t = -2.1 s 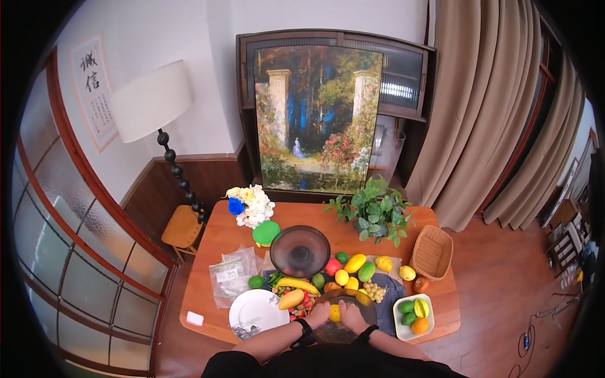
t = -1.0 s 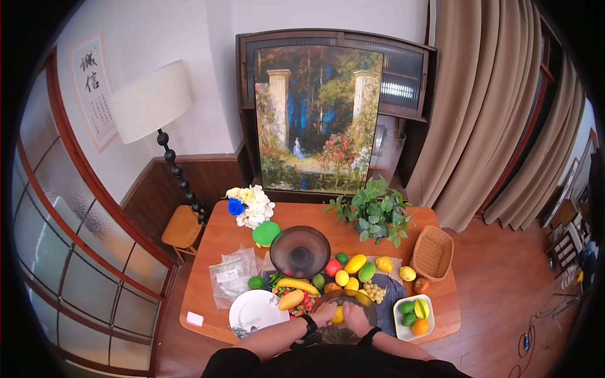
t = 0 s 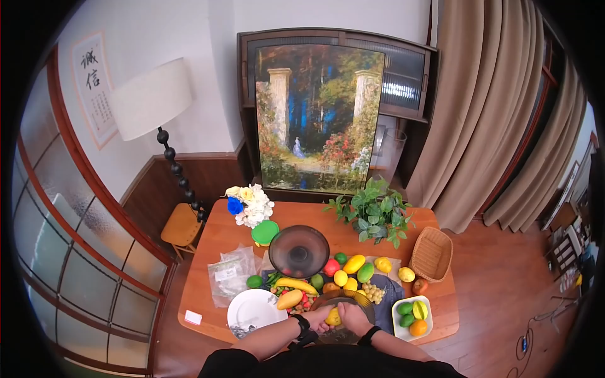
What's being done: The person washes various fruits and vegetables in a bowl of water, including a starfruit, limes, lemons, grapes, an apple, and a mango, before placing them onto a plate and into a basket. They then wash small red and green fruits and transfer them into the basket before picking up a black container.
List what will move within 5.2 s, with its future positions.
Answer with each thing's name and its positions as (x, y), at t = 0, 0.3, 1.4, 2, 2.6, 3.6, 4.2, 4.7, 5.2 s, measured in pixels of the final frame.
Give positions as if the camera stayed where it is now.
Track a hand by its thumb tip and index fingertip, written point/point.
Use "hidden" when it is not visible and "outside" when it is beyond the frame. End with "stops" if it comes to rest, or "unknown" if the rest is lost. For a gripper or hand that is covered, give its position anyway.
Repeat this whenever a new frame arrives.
large yellow lemon: (334, 317) (340, 320) (335, 317) (328, 323) (338, 321) (336, 323) (342, 316) (420, 306) (419, 307)
left hand: (336, 304)/(338, 323) (340, 312)/(332, 311) (336, 300)/(336, 314) (329, 312)/(326, 322) (334, 307)/(336, 319) (335, 310)/(330, 325) (337, 305)/(330, 317) (322, 312)/(318, 307) (325, 313)/(320, 307)
right hand: (340, 305)/(341, 310) (341, 306)/(336, 319) (341, 303)/(337, 313) (350, 307)/(350, 308) (342, 309)/(337, 322) (340, 313)/(340, 310) (337, 322)/(347, 312) (415, 310)/(425, 303) (412, 313)/(424, 303)

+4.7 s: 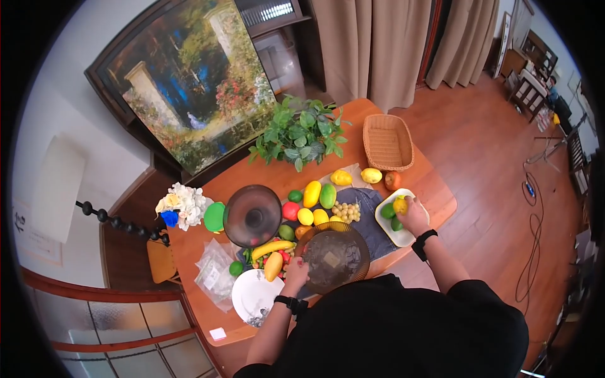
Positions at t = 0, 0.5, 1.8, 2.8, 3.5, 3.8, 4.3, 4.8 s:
small yellow lemon: (305, 216) (305, 216) (305, 215) (327, 259) (331, 262) (327, 260) (325, 262) (322, 262)
left hand: (307, 262)/(302, 259) (310, 262)/(303, 257) (311, 267)/(304, 262) (323, 250)/(327, 257) (330, 259)/(323, 254) (321, 255)/(316, 256) (315, 258)/(320, 266) (317, 257)/(327, 266)
right hand: (398, 212)/(405, 199) (398, 215)/(405, 198) (304, 220)/(303, 205) (334, 250)/(335, 247) (320, 254)/(322, 268) (320, 252)/(323, 263) (317, 258)/(322, 261) (320, 254)/(324, 256)

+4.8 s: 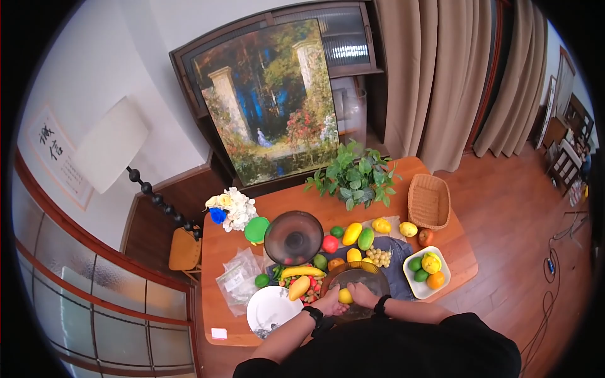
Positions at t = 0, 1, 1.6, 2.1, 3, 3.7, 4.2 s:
small yellow lemon: (345, 296) (343, 303) (344, 294) (350, 299) (345, 303) (349, 298) (419, 276)
left hand: (343, 288)/(350, 299) (342, 288)/(348, 297) (340, 282)/(352, 292) (348, 286)/(344, 290) (345, 293)/(347, 295) (345, 288)/(346, 294) (339, 290)/(340, 291)
right hand: (347, 287)/(349, 290) (350, 284)/(346, 291) (344, 286)/(345, 289) (345, 286)/(345, 298) (363, 283)/(365, 287) (351, 306)/(349, 292) (418, 283)/(423, 269)

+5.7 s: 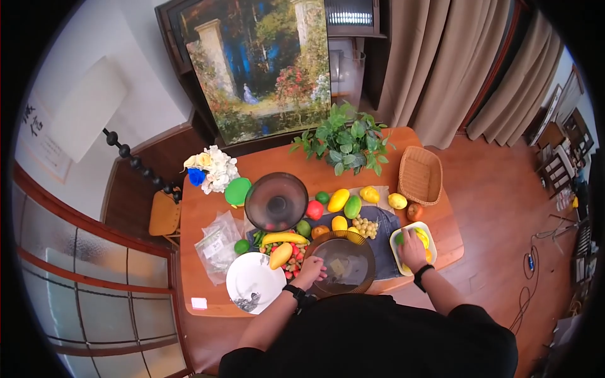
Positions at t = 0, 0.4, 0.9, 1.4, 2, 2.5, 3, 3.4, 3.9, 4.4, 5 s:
bunch of green grapes: (365, 227) (363, 227) (372, 225) (335, 262) (329, 272) (335, 276) (332, 272) (331, 277) (330, 282) (328, 279) (332, 270)
left hand: (322, 260)/(323, 260) (319, 260)/(320, 260) (320, 262)/(321, 263) (330, 254)/(336, 258) (327, 263)/(328, 265) stops
right hand: (401, 245)/(404, 231) (370, 236)/(364, 216) (376, 231)/(378, 219) (343, 269)/(341, 250) (334, 272)/(333, 261) (329, 274)/(333, 259) (343, 261)/(338, 257) (332, 259)/(328, 261) (326, 271)/(330, 266) (328, 269)/(333, 267) (328, 265)/(326, 261)

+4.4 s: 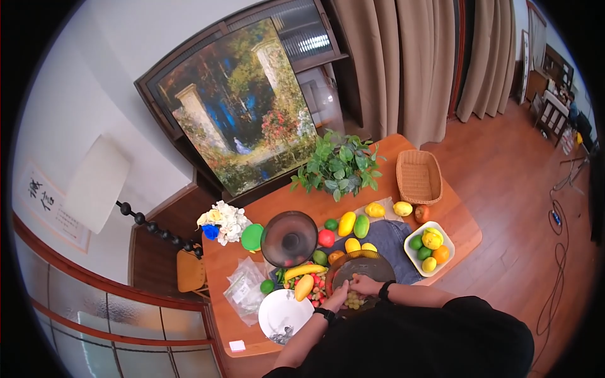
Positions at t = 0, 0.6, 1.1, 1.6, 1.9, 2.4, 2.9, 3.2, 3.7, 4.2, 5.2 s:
bunch of green grapes: (354, 299) (355, 290) (352, 291) (348, 290) (354, 288) (352, 284) (352, 289) (352, 281) (351, 292) (353, 292) (354, 287)
left hand: (346, 282)/(350, 288) (348, 290)/(349, 287) (342, 289)/(338, 282) (340, 277)/(348, 283) (354, 282)/(355, 283) (352, 288)/(350, 276) (341, 277)/(351, 283) (346, 277)/(351, 278) (348, 283)/(347, 284) (350, 284)/(347, 289) (349, 283)/(349, 281)
right hand: (350, 289)/(354, 287) (348, 286)/(346, 283) (354, 287)/(344, 280) (353, 290)/(353, 284) (360, 280)/(360, 273) (362, 285)/(354, 276) (350, 282)/(348, 280) (354, 282)/(351, 263) (360, 293)/(353, 282) (357, 290)/(350, 280) (354, 273)/(356, 269)

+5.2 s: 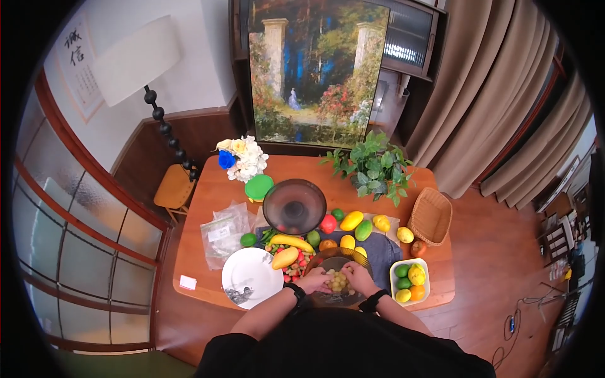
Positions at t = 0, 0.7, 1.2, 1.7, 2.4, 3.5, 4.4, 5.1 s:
bunch of green grapes: (337, 282) (327, 272) (264, 264) (253, 271) stops
red-brown apple: (418, 249) (418, 249) (418, 249) (418, 249) (417, 248) (320, 281) (330, 289) (329, 285)
left hand: (334, 275)/(332, 274) (322, 272)/(318, 267) (254, 265)/(258, 260) (243, 271)/(242, 274) (242, 278)/(234, 281) (326, 277)/(320, 270) (334, 282)/(328, 280) (336, 276)/(332, 278)
right hand: (344, 269)/(346, 265) (340, 272)/(340, 268) (347, 275)/(343, 274) (368, 267)/(365, 264) (418, 249)/(426, 250) (350, 271)/(352, 266) (342, 274)/(336, 278) (348, 276)/(349, 275)

